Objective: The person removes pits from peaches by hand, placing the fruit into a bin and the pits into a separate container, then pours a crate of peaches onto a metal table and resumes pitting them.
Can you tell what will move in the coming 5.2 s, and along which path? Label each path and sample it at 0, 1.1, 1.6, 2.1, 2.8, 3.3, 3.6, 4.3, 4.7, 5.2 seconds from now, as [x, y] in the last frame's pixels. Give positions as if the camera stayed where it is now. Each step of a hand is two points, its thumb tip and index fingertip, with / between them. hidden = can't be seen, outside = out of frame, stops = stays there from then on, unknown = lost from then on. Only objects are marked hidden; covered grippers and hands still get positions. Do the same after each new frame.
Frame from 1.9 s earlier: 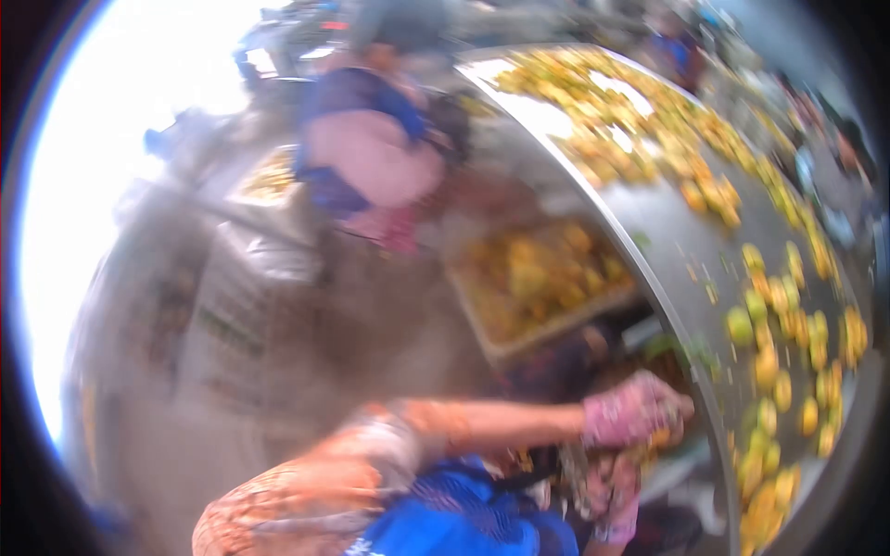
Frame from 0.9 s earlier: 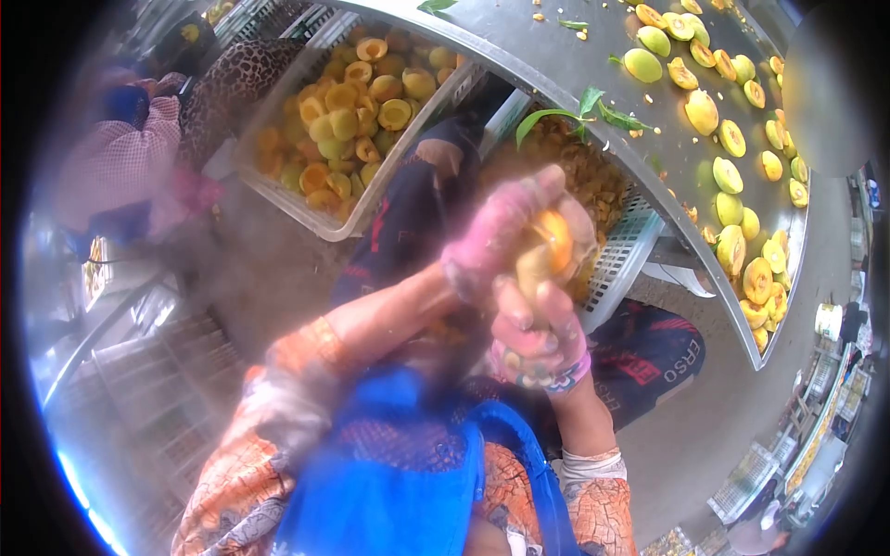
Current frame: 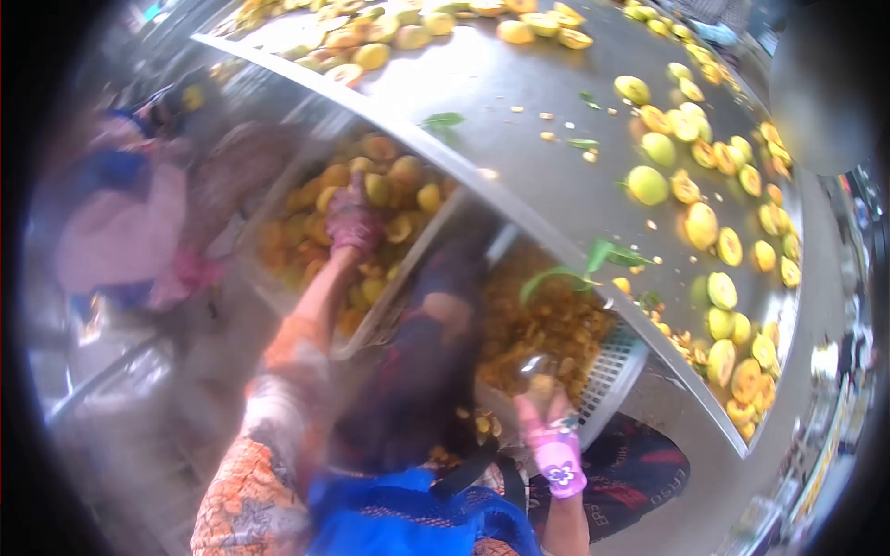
pitting tool with wooden handle: [540, 382] [543, 418] [592, 417] [585, 428] [583, 420] [557, 403] [538, 409] [559, 436] [567, 419] hidden
peach half: [647, 185] [639, 249] [594, 390] [590, 402] [593, 395] [581, 394] [555, 389] [572, 400] [538, 362] hidden
left hand: [385, 213]/[359, 171] [675, 205]/[678, 233] [619, 378]/[621, 364] [614, 389]/[623, 380] [595, 375]/[618, 375] [593, 392]/[604, 380] [589, 372]/[575, 388] [610, 399]/[578, 411] [534, 302]/[564, 348] [544, 208]/[533, 150]
right hand: [517, 404]/[546, 392] [537, 447]/[545, 414] [559, 450]/[587, 411] [557, 456]/[572, 424] [546, 440]/[565, 420] [532, 428]/[545, 400] [517, 435]/[521, 396] [555, 452]/[544, 472] [573, 445]/[543, 458] [521, 428]/[525, 416]

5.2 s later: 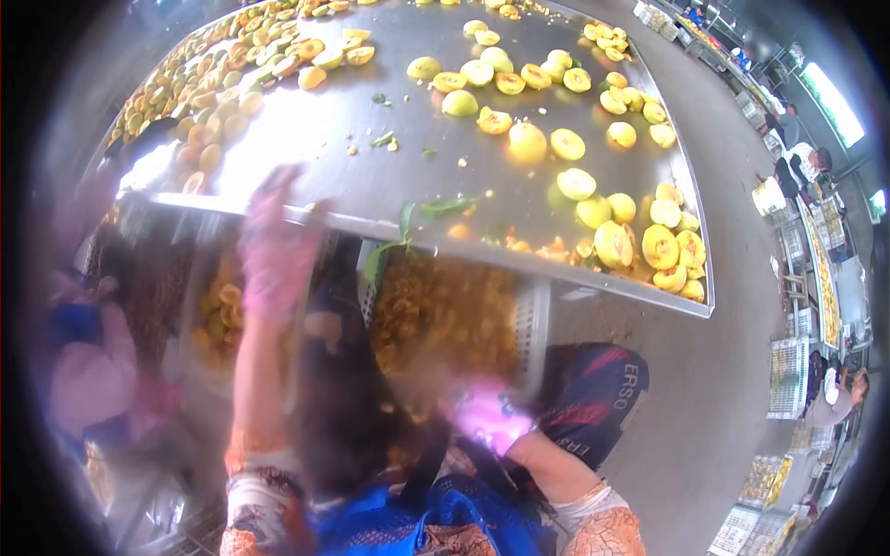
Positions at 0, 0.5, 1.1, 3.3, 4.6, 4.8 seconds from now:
pitting tool with wooden handle: hidden hidden [442, 367] [442, 354] [462, 364] [466, 354]
peach half: [526, 142] [473, 153] [369, 186] [252, 318] hidden hidden
peach half: [576, 183] [576, 183] [576, 183] [576, 183] [491, 197] [424, 293]
left hand: [327, 207]/[303, 172] [519, 173]/[528, 145] [330, 179]/[375, 173] [207, 300]/[243, 286] [520, 180]/[519, 161] [424, 256]/[439, 235]
right hand: [444, 397]/[446, 386] [439, 408]/[437, 382] [459, 404]/[426, 382] [455, 372]/[468, 352] [476, 401]/[465, 377] [448, 394]/[469, 343]

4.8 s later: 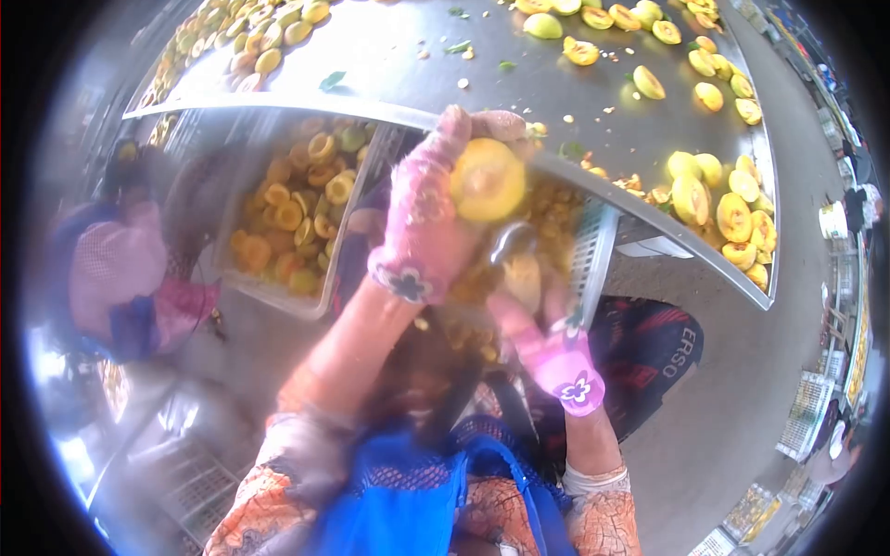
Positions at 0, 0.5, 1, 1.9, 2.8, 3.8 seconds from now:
pitting tool with wooden handle: [520, 272] [509, 262] [493, 283] [493, 279] [473, 291] [425, 303]
peach half: [487, 181] [492, 223] [487, 248] [490, 244] [463, 254] hidden
left hand: [493, 135]/[513, 122] [467, 184]/[499, 177] [481, 186]/[513, 235] [462, 194]/[514, 225] [465, 193]/[489, 247] [415, 238]/[441, 278]
right hand: [491, 316]/[525, 261] [495, 309]/[476, 275] [476, 317]/[476, 274] [487, 320]/[473, 279] [458, 318]/[458, 278] [432, 318]/[438, 347]

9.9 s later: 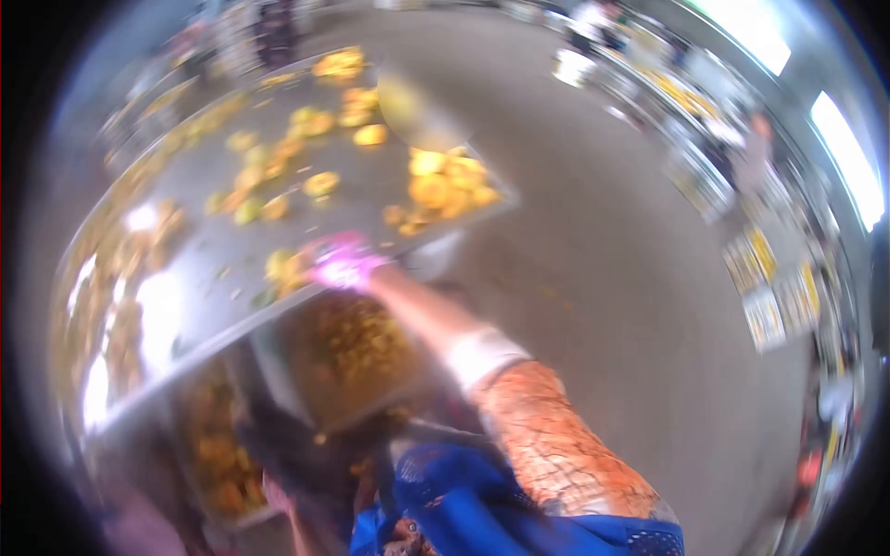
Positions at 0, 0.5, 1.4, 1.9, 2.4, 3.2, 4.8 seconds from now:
white plastic crate: hidden hidden hidden hidden [583, 272] [583, 272] [457, 125]
left hand: [275, 453]/[271, 449] [293, 421]/[291, 418] [292, 434]/[288, 432] [282, 448]/[279, 448] [267, 444]/[267, 447] [409, 218]/[396, 231] [522, 118]/[514, 124]
right hand: [307, 277]/[310, 260] [303, 271]/[308, 255] [614, 348]/[615, 350] [567, 250]/[566, 244] [546, 356]/[546, 370] [611, 308]/[610, 316] [549, 134]/[547, 140]

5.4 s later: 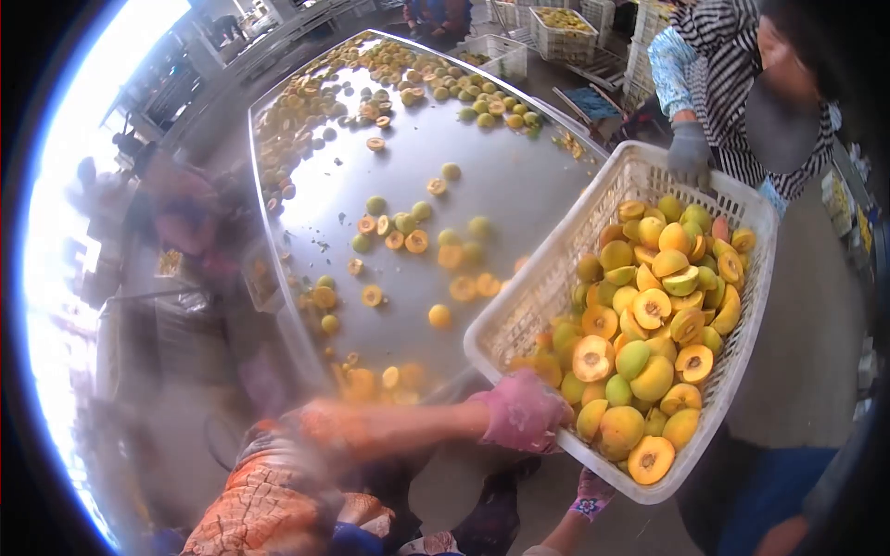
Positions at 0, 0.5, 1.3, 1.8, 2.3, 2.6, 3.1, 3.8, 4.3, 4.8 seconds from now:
white plastic crate: [629, 317] [678, 310] [659, 236] [631, 168] [713, 136] [854, 311] [778, 469] [746, 459] stops
left hand: [541, 436]/[544, 423] [589, 422]/[596, 386] [593, 379]/[571, 356] [596, 305]/[577, 287] [525, 316]/[533, 247] unknown
right hand: [621, 476]/[615, 457] [728, 406]/[710, 393] [700, 364]/[688, 353] [749, 288]/[733, 275] [850, 349]/[818, 314] unknown

